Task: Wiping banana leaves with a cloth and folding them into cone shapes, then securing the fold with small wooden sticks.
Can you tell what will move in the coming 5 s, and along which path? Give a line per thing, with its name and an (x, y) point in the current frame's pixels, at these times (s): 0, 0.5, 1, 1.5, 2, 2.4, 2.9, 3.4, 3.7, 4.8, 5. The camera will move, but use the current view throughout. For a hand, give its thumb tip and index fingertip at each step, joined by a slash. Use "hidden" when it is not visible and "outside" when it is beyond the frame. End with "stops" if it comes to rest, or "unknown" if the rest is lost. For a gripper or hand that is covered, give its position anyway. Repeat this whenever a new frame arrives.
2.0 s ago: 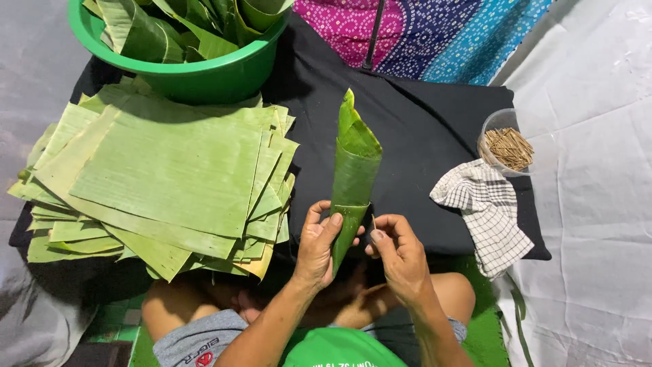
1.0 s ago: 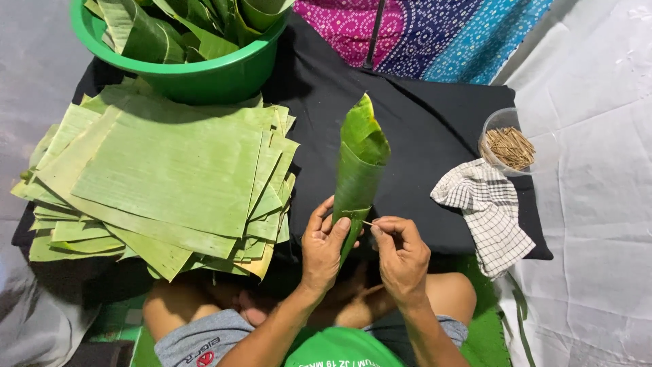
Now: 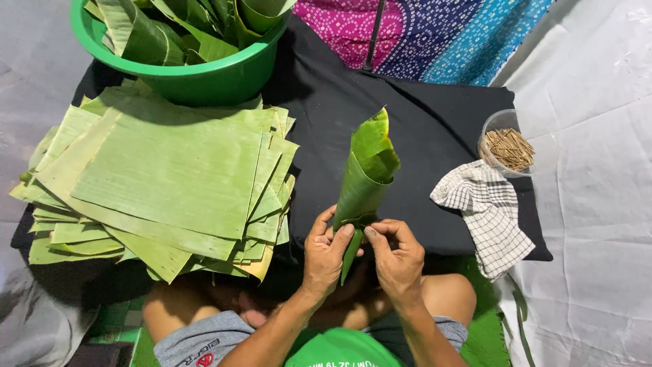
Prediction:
left hand: (349, 231)/(342, 207) (347, 229)/(344, 206) (351, 233)/(343, 207) (351, 229)/(357, 210) (350, 229)/(345, 205) (346, 225)/(346, 208) (350, 229)/(352, 212) (347, 223)/(357, 213) (351, 223)/(356, 217) (352, 230)/(356, 223) (354, 232)/(358, 224)

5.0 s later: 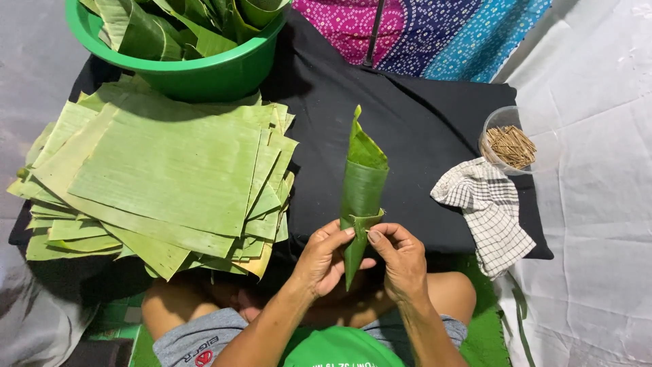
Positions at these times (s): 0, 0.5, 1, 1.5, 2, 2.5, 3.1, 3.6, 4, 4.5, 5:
banana leaf cone: (364, 194) (365, 193) (362, 191) (361, 191) (362, 187) (371, 185) (377, 185) (348, 188) (370, 197) (348, 205) (339, 230)
small wooden stick: (366, 230) (364, 229) (360, 227) (360, 225) (358, 225) hidden hidden (343, 218) hidden hidden hidden
left hand: (354, 231)/(358, 223) (350, 230)/(361, 224) (349, 229)/(359, 221) (353, 233)/(362, 219) (353, 236)/(357, 212) (355, 241)/(344, 208) (352, 243)/(342, 212) (344, 227)/(343, 210) (361, 239)/(364, 218) (332, 219)/(349, 161) (337, 238)/(346, 186)
right hand: (367, 233)/(369, 233) (372, 239)/(371, 234) (370, 239)/(369, 231) (376, 236)/(375, 228) (377, 237)/(378, 225) (360, 236)/(359, 230) (359, 232)/(360, 227) (387, 228)/(380, 221) (364, 234)/(363, 235) (368, 248)/(368, 230) (370, 249)/(364, 221)

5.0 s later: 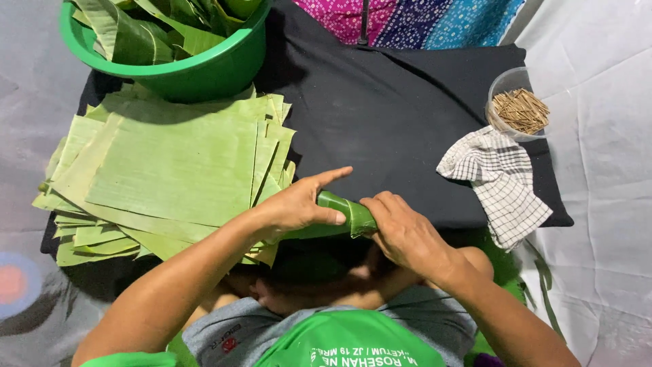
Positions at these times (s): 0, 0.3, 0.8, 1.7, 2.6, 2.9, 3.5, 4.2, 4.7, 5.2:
banana leaf cone: (341, 216) (334, 217) (340, 202) (348, 202) (346, 205) (346, 206) (353, 215) stops
small wooden stick: hidden hidden hidden (360, 205) hidden hidden hidden (365, 222) stops
left hand: (338, 224)/(345, 171) (349, 223)/(346, 175) (332, 197)/(323, 169) (342, 205)/(321, 181) (347, 218)/(323, 185) (347, 220)/(324, 188) (345, 231)/(330, 207) (341, 222)/(331, 194) (345, 226)/(334, 199) (348, 225)/(335, 198)
right hand: (375, 232)/(365, 205) (380, 236)/(363, 203) (450, 174)/(440, 156) (371, 210)/(367, 203) (371, 212)/(366, 212) (369, 217)/(366, 217) (370, 229)/(368, 222) (377, 223)/(373, 220) (375, 229)/(372, 225) (374, 229)/(373, 224)

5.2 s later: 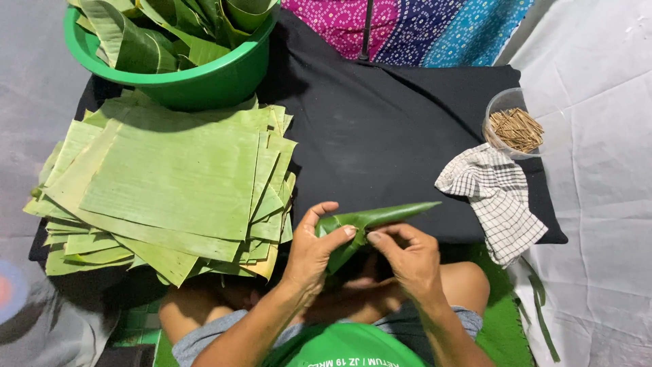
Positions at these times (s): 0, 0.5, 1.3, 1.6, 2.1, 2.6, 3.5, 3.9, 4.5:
banana leaf cone: (357, 226) (336, 221) (327, 177) (323, 175) (333, 180) (339, 179) (338, 182) (337, 177) (381, 241)
small wooden stick: (363, 234) (356, 230) (345, 206) (339, 200) (353, 211) (352, 207) hidden hidden hidden
left hand: (350, 234)/(337, 206) (346, 213)/(344, 176) (321, 176)/(338, 159) (307, 159)/(326, 153) (309, 145)/(309, 137) (316, 171)/(340, 170) (344, 236)/(339, 180) (365, 237)/(346, 201) (350, 232)/(359, 211)
right hand: (375, 239)/(374, 233) (397, 238)/(392, 222) (370, 237)/(371, 220) (366, 244)/(364, 223) (361, 244)/(352, 229) (364, 241)/(357, 219) (361, 248)/(363, 219) (364, 249)/(362, 225) (389, 234)/(384, 218)

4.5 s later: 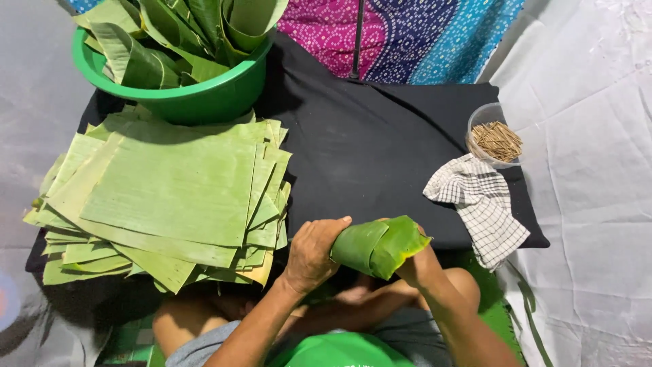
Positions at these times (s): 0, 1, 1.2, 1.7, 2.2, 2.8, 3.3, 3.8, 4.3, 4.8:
banana leaf cone: (373, 248) (371, 254) (349, 219) (347, 219) (361, 282) (400, 250) (400, 275) (378, 288) (364, 290) (345, 241)
left hand: (344, 240)/(352, 218) (346, 285)/(356, 252) (353, 277)/(356, 240) (354, 285)/(355, 231) (342, 233)/(359, 206) (364, 249)/(376, 223) (358, 264)/(342, 228) (355, 276)/(347, 265) (346, 270)/(338, 260) (338, 258)/(332, 241)
right hand: (380, 240)/(376, 226) (386, 225)/(375, 221) (397, 255)/(385, 189) (362, 263)/(359, 223) (358, 276)/(363, 254) (366, 267)/(374, 222) (385, 276)/(390, 241) (380, 288)/(382, 273) (362, 292)/(370, 265) (372, 261)/(371, 231)

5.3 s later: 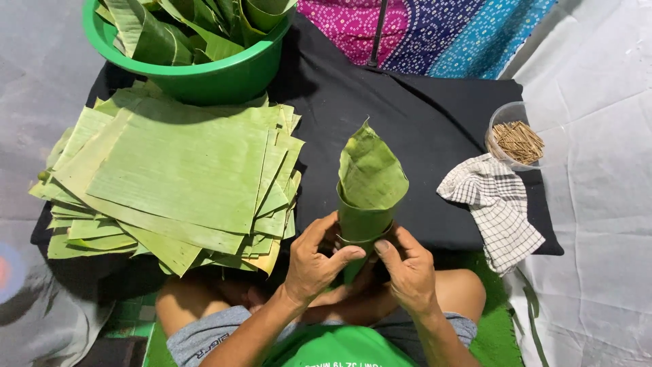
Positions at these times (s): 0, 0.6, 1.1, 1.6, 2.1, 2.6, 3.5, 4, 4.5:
banana leaf cone: (368, 199) (360, 197) (343, 191) (299, 149) outside outside outside (219, 8) (200, 16)
left hand: (363, 253)/(345, 213) (353, 249)/(343, 217) (334, 245)/(323, 208) (297, 217)/(278, 166) (191, 85)/(135, 25) (139, 4)/outside (197, 6)/(202, 27) (230, 51)/(231, 57) (190, 32)/outside
right hand: (380, 246)/(377, 223) (373, 246)/(374, 223) (355, 241)/(356, 210) (329, 210)/(326, 170) (198, 79)/(188, 27) outside (213, 14)/outside (230, 35)/outside (232, 49)/(218, 31)

